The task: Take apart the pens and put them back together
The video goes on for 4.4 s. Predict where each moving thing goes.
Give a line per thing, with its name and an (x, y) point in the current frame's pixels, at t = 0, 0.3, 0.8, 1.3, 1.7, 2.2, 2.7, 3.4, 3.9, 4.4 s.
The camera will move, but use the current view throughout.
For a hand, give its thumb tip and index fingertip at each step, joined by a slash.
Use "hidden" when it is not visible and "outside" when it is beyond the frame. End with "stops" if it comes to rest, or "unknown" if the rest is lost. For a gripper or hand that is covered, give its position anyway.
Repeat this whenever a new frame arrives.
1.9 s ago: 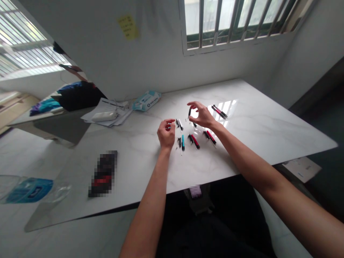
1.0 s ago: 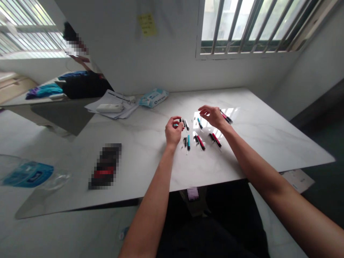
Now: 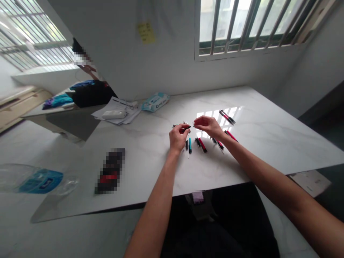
teal pen barrel: (201, 126) (201, 126) (201, 126) (201, 126) (201, 126) (201, 126) (201, 126) (201, 126) (201, 126) (190, 126)
left hand: (189, 129)/(190, 126) (190, 129)/(191, 127) (191, 130)/(192, 127) (191, 130)/(193, 128) (192, 129)/(192, 127) (192, 129)/(193, 128) (192, 130)/(193, 128) (189, 125)/(185, 121) stops
right hand: (193, 127)/(194, 123) (194, 128)/(194, 123) (194, 128)/(194, 125) (194, 126)/(193, 126) (194, 128)/(192, 127) (194, 129)/(193, 127) (194, 129)/(194, 130) (193, 130)/(193, 131) (205, 131)/(196, 114) (195, 134)/(188, 115)

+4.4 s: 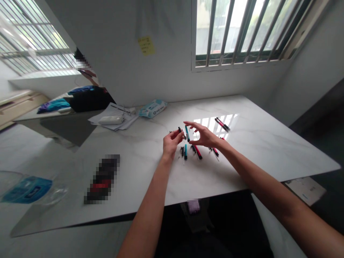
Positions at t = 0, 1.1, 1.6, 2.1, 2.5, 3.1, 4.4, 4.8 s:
teal pen barrel: (187, 133) (180, 131) (186, 133) (187, 133) (186, 134) (187, 132) (187, 133) (173, 127)
black pen grip section: (179, 130) hidden hidden hidden hidden hidden hidden (171, 126)
thin pen refill: hidden hidden hidden hidden hidden (196, 129) (194, 125) (170, 118)
left hand: (185, 132)/(182, 130) (184, 132)/(181, 130) (189, 135)/(188, 132) (191, 135)/(188, 132) (192, 135)/(188, 132) (191, 135)/(187, 131) (191, 135)/(188, 132) (178, 128)/(173, 126)
right hand: (191, 141)/(185, 122) (192, 129)/(193, 128) (190, 130)/(189, 130) (190, 131)/(189, 130) (189, 132)/(187, 131) (199, 132)/(200, 131) (191, 130)/(189, 129) (195, 129)/(186, 128)

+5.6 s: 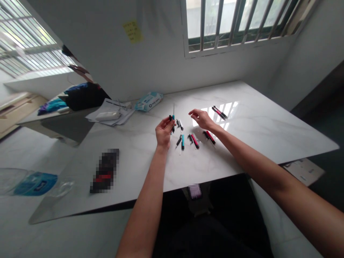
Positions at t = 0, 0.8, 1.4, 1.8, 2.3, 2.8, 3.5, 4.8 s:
teal pen barrel: (173, 119) (175, 123) (174, 124) (174, 126) (174, 126) (177, 127) (174, 126) (178, 128)
black pen grip section: (170, 118) hidden hidden hidden hidden (184, 124) (194, 117) (187, 124)
thin pen refill: (174, 110) (183, 117) (183, 119) (185, 119) (185, 120) (185, 120) (185, 121) hidden
left hand: (175, 120)/(171, 117) (177, 125)/(177, 121) (177, 125)/(177, 122) (178, 125)/(179, 122) (180, 125)/(180, 123) (187, 127)/(185, 124) (177, 126)/(179, 123) (182, 127)/(184, 125)
right hand: (191, 116)/(188, 115) (195, 114)/(195, 111) (194, 114)/(195, 109) (192, 116)/(192, 110) (190, 119)/(190, 113) (185, 127)/(184, 123) (192, 120)/(189, 118) (189, 124)/(190, 124)

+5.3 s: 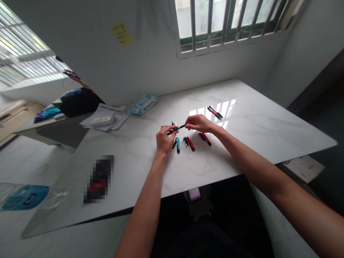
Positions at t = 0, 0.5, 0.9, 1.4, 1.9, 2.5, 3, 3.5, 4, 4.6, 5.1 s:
teal pen barrel: (173, 131) (174, 131) (174, 131) (173, 130) (193, 115) (209, 114) (210, 115) stops
black pen grip section: (182, 126) (182, 127) (183, 127) (182, 127) (185, 115) (206, 109) stops
black pen grip section: hidden hidden hidden hidden (172, 126) (172, 126) (172, 126) (172, 126) (172, 126) (159, 128) (155, 130)
left hand: (178, 130)/(179, 128) (178, 130)/(179, 128) (178, 130)/(179, 128) (177, 130)/(178, 129) (167, 127)/(168, 124) (165, 128)/(167, 125) (163, 129)/(166, 127) (162, 130)/(165, 127) (163, 131)/(166, 127) (156, 123)/(157, 126) (158, 126)/(155, 127)
right hand: (185, 128)/(186, 127) (185, 126)/(187, 128) (185, 126)/(188, 129) (186, 128)/(184, 127) (199, 117)/(196, 116) (213, 120)/(212, 118) (202, 117)/(201, 113) (176, 129)/(170, 120) (175, 131)/(168, 122) (160, 134)/(151, 123) (170, 123)/(168, 122)

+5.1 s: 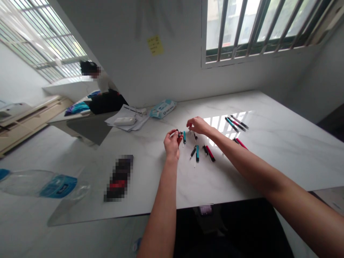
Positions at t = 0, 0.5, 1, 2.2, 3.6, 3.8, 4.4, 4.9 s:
black pen grip section: (177, 133) (186, 134) (192, 134) (193, 135) (192, 131) (184, 131) (179, 128) (179, 130)
white and black pen barrel: (195, 135) (195, 135) (195, 135) (195, 135) (195, 135) (195, 135) (194, 133) (186, 139)
left hand: (179, 130)/(176, 131) (189, 135)/(188, 132) (195, 136)/(195, 134) (196, 136)/(195, 134) (193, 132)/(188, 127) (182, 127)/(179, 125) (185, 129)/(179, 128) (185, 130)/(181, 130)
right hand: (189, 128)/(187, 127) (196, 128)/(196, 124) (199, 132)/(198, 129) (199, 134)/(198, 131) (197, 133)/(197, 139) (198, 136)/(195, 127) (198, 137)/(189, 123) (189, 145)/(177, 127)

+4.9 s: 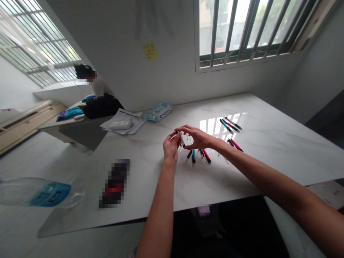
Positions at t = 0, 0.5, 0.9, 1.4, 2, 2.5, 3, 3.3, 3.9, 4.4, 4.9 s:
black pen grip section: (176, 133) (173, 131) (169, 130) (169, 131) hidden hidden hidden hidden hidden hidden hidden
white and black pen barrel: (182, 141) (176, 135) (171, 134) (171, 134) (184, 133) (187, 133) (184, 132) stops
thin pen refill: hidden hidden hidden hidden (194, 138) (194, 138) (194, 138) (195, 135) (197, 123) (200, 127) (198, 127)
left hand: (181, 132)/(177, 133) (179, 131)/(174, 129) (174, 131)/(170, 129) (174, 131)/(169, 129) (189, 134)/(184, 130) (192, 135)/(186, 130) (190, 133)/(184, 130) (189, 133)/(184, 130) (186, 134)/(182, 131) (183, 134)/(180, 131) (186, 134)/(184, 131)
right hand: (185, 147)/(173, 130) (189, 138)/(188, 137) (187, 140)/(185, 138) (186, 144)/(186, 144) (188, 132)/(188, 130) (189, 133)/(188, 132) (190, 138)/(194, 134) (197, 135)/(198, 134) (203, 123)/(201, 124) (203, 119)/(201, 121) (201, 120)/(200, 122)

